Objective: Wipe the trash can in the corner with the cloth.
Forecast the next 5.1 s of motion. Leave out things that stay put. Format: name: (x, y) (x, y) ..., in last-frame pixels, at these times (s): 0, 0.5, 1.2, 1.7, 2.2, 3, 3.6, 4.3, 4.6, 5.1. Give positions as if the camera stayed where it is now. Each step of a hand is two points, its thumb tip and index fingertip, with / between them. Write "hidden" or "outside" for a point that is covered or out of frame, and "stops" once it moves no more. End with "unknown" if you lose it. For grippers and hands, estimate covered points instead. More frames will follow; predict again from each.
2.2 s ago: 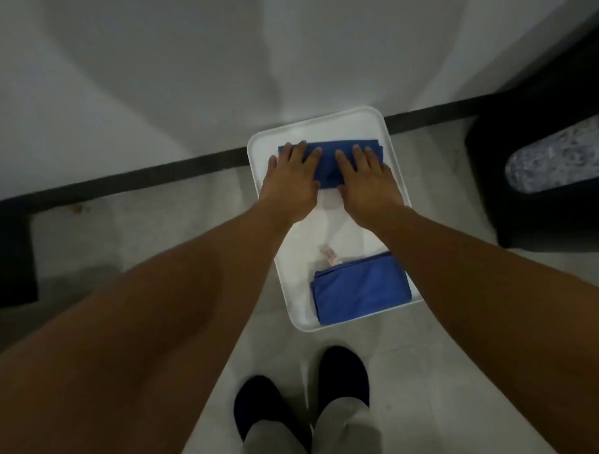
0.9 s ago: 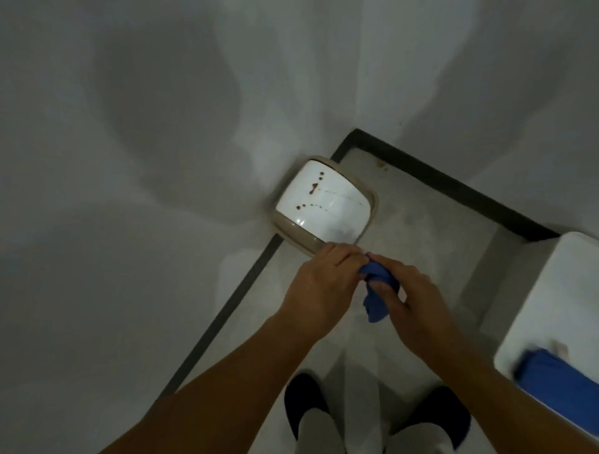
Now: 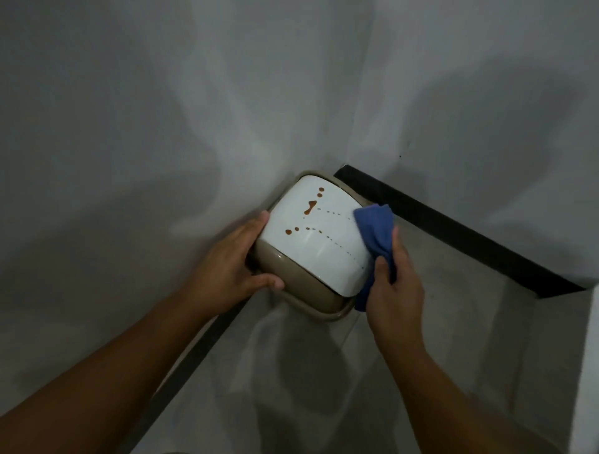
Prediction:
blue cloth: (377, 239) (377, 249) (380, 217) (375, 210) (343, 208) (347, 213) (311, 219) (330, 220) (316, 244) (313, 230)
brown trash can with white lid: (316, 243) (317, 241) (316, 234) (317, 231) (313, 232) (320, 231) (326, 230) stops
left hand: (284, 285)/(266, 211) (286, 286)/(266, 212) (290, 277)/(269, 210) (287, 272)/(270, 207) (278, 268)/(270, 204) (277, 264)/(268, 200) stops
right hand: (381, 256)/(398, 228) (371, 278)/(386, 254) (385, 238)/(393, 215) (379, 236)/(382, 209) (355, 243)/(350, 202) (362, 249)/(358, 203) (333, 258)/(314, 209) (346, 259)/(342, 210) (316, 292)/(304, 241) (328, 270)/(311, 228)

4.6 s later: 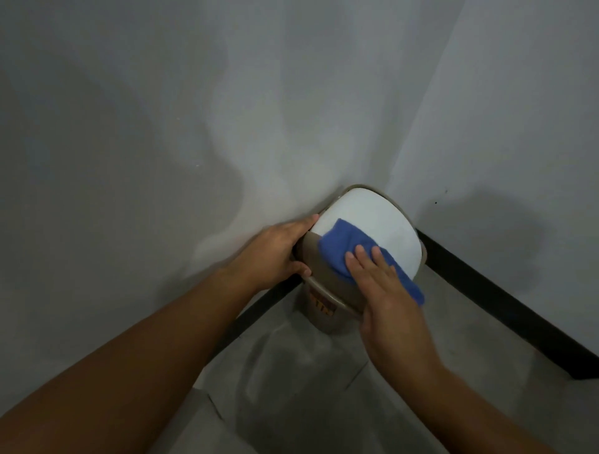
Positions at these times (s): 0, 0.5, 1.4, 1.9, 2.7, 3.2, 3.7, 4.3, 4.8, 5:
blue cloth: (358, 251) (357, 238) (372, 211) (401, 211) (358, 209) (368, 199) (405, 214) (421, 288) (424, 315) (426, 324)
brown trash can with white lid: (358, 255) (358, 254) (359, 250) (362, 249) (363, 251) (359, 250) (359, 244) (368, 243) (373, 244) (376, 245)
left hand: (313, 270)/(312, 212) (312, 268)/(312, 210) (400, 292)/(311, 221) (393, 280)/(314, 216) (388, 279)/(310, 216) (387, 281)/(312, 215) (387, 279)/(314, 215) (384, 272)/(318, 217) (389, 273)/(321, 218) (394, 263)/(387, 211)
right hand: (348, 301)/(349, 244) (364, 279)/(356, 235) (383, 233)/(374, 206) (411, 216)/(403, 200) (330, 219)/(314, 201) (358, 213)/(351, 186) (396, 218)/(402, 188) (360, 328)/(394, 288) (321, 342)/(389, 306) (359, 351)/(383, 303)

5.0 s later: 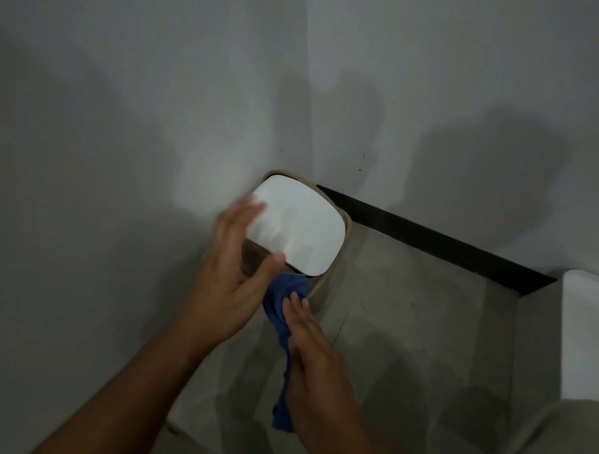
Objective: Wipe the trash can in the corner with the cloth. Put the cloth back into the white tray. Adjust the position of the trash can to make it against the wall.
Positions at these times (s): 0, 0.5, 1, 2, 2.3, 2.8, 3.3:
blue cloth: (284, 314) (593, 314) outside outside outside hidden hidden
brown trash can with white lid: (294, 232) (294, 232) (294, 232) (294, 232) (294, 232) (282, 241) (261, 263)
left hand: (282, 254)/(266, 204) (460, 235)/(465, 234) outside outside (513, 309)/(509, 289) (235, 272)/(234, 280) (224, 292)/(234, 289)
right hand: (283, 344)/(291, 293) (484, 337)/(488, 290) outside outside (528, 301)/(526, 263) (297, 210)/(316, 178) (269, 249)/(296, 200)

